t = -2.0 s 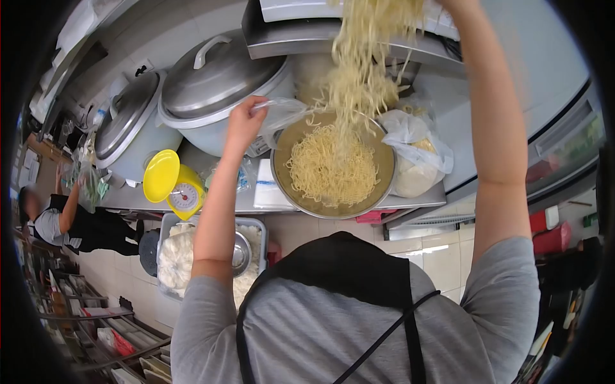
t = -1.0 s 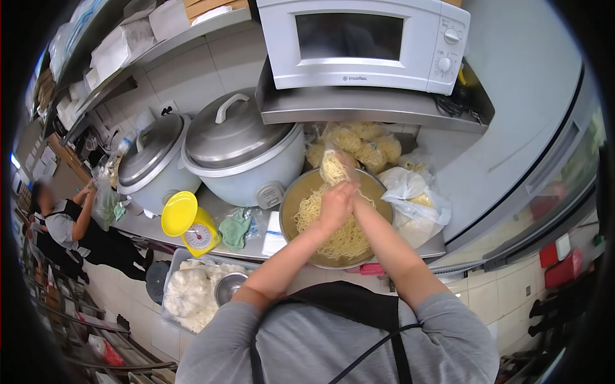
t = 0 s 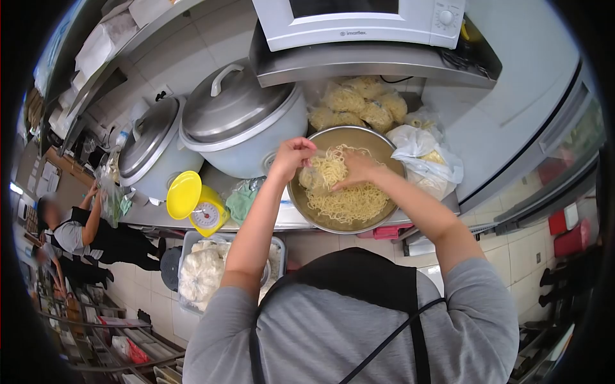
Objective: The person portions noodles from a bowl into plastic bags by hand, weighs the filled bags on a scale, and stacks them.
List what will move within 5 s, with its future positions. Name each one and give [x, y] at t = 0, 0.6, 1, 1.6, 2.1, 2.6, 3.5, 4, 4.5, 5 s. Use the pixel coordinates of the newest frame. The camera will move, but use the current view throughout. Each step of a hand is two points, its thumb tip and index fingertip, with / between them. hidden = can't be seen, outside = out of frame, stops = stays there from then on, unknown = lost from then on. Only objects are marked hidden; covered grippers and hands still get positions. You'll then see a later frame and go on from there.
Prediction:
left hand: [311, 152]/[312, 147] [296, 151]/[294, 146] [291, 152]/[289, 148] [300, 170]/[299, 160] [313, 171]/[311, 165] [305, 159]/[300, 149] [292, 163]/[293, 150] [293, 163]/[294, 148] [294, 165]/[296, 148] [308, 182]/[305, 162]
right hand: [337, 187]/[338, 153] [303, 163]/[298, 157] [310, 161]/[304, 145] [316, 147]/[311, 138] [325, 111]/[322, 104] [329, 183]/[318, 158] [317, 175]/[316, 164] [286, 81]/[289, 82] [322, 166]/[314, 162] [327, 153]/[316, 151]

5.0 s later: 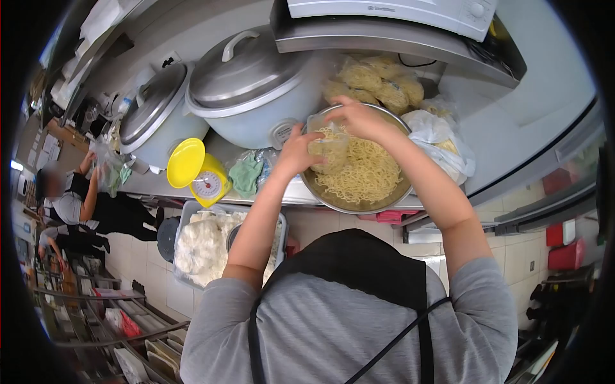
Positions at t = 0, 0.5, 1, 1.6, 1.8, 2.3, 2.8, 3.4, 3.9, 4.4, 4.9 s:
clear plastic bag: [328, 146] [236, 136] [173, 157] [173, 158] [172, 158] [171, 162] [167, 161] [162, 166] [164, 166] [166, 166] [167, 162]
left hand: [320, 156]/[319, 134] [199, 105]/[201, 105] [149, 147]/[149, 147] [145, 151]/[145, 151] [146, 151]/[145, 152] [150, 153]/[139, 147] [153, 158]/[152, 149] [149, 162]/[148, 159] unknown
right hand: [342, 127]/[331, 124] [378, 167]/[376, 159] [376, 167]/[375, 158] unknown

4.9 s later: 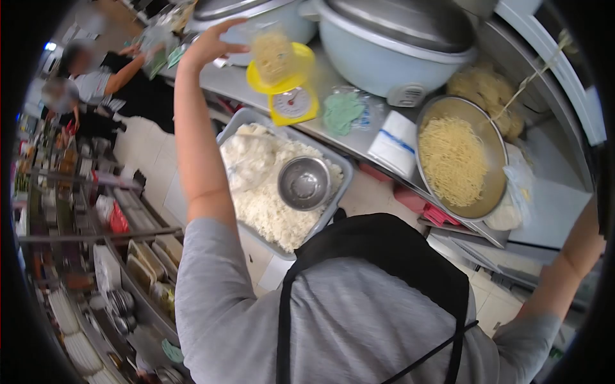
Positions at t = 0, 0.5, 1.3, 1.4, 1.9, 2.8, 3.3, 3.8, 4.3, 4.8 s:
clear plastic bag: [273, 55] [330, 46] hidden hidden hidden hidden hidden hidden hidden hidden
clear plastic bag: hidden hidden hidden hidden hidden [375, 125] [375, 123] [362, 109] [402, 135] [452, 153]
left hand: [248, 47]/[245, 21] [316, 6]/[314, 14] [547, 99]/[547, 98] [542, 101]/[541, 101] [523, 108]/[521, 108] [362, 114]/[369, 117] [356, 109]/[362, 109] [341, 88]/[343, 85] [405, 135]/[407, 133] [457, 154]/[445, 158]

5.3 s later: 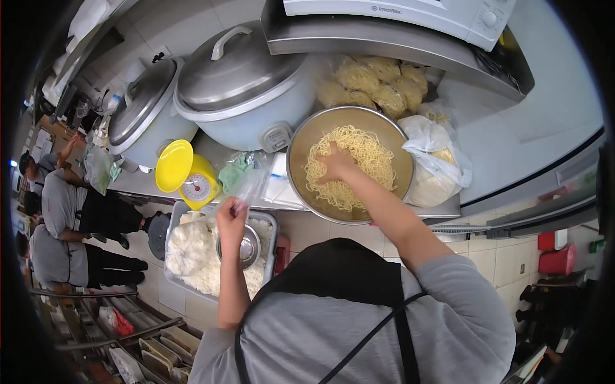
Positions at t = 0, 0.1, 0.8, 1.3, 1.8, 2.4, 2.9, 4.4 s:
clear plastic bag: [249, 186] [235, 189] [232, 179] [229, 179] [230, 176] [232, 177] [232, 176] [372, 115]
loose yellow noodles: [351, 167] [350, 168] [356, 143] [356, 147] [355, 171] [359, 142] [352, 172] [358, 172]
left hand: [245, 207]/[243, 209] [234, 212]/[232, 215] [230, 196]/[228, 200] [227, 196]/[223, 199] [229, 194]/[227, 197] [231, 196]/[229, 199] [231, 195]/[229, 196] [362, 110]/[370, 107]
right hand: [324, 180]/[319, 157] [330, 175]/[323, 156] [362, 119]/[354, 99] [371, 116]/[355, 102] [359, 156]/[347, 141] [365, 120]/[378, 105] [363, 169]/[349, 142] [365, 164]/[362, 125]

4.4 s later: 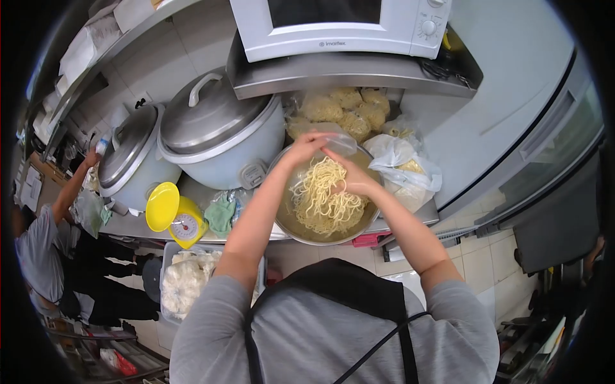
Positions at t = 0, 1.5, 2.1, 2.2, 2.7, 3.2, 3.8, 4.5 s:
clear plastic bag: [332, 141] [299, 190] [301, 188] [303, 187] [300, 189] [304, 188] [259, 184] [154, 198]
left hand: [323, 139]/[330, 134] [288, 176]/[294, 168] [294, 182]/[296, 174] [298, 180]/[298, 176] [288, 183]/[288, 172] [294, 182]/[295, 162] [229, 176]/[232, 151] [147, 203]/[146, 197]
right hand: [332, 186]/[325, 152] [319, 182]/[307, 166] [288, 163]/[283, 158] [285, 155]/[281, 151] [311, 17]/[303, 11] [322, 190]/[319, 180] [328, 175]/[324, 166] [335, 196]/[334, 190]

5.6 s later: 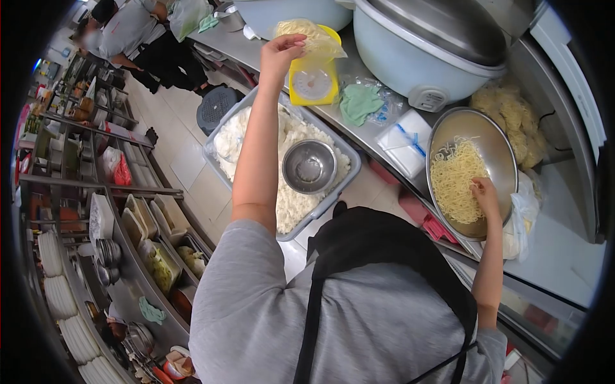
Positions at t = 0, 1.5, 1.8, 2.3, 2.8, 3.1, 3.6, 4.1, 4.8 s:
clear plastic bag: [307, 40] [445, 90] [535, 170] [532, 139] hidden hidden hidden hidden hidden
clear plastic bag: hidden hidden hidden hidden hidden [404, 134] [399, 110] [387, 112] [392, 108]
loose yellow noodles: [457, 180] [457, 180] [457, 180] [457, 180] [458, 181] [487, 178] [474, 182] stops
left hand: [299, 47]/[302, 37] [448, 28]/[449, 35] [548, 132]/[547, 131] [534, 130]/[532, 125] [407, 96]/[406, 93] [402, 128]/[401, 119] [393, 115]/[391, 113] [382, 94]/[384, 95] [380, 111]/[380, 102]
right hand: [473, 188]/[475, 181] [486, 204]/[490, 195] [487, 213]/[489, 205] [477, 213]/[492, 190] [461, 191]/[461, 168] [496, 173]/[504, 156] [483, 182]/[491, 161] [394, 142]/[397, 133] [393, 149]/[395, 139]

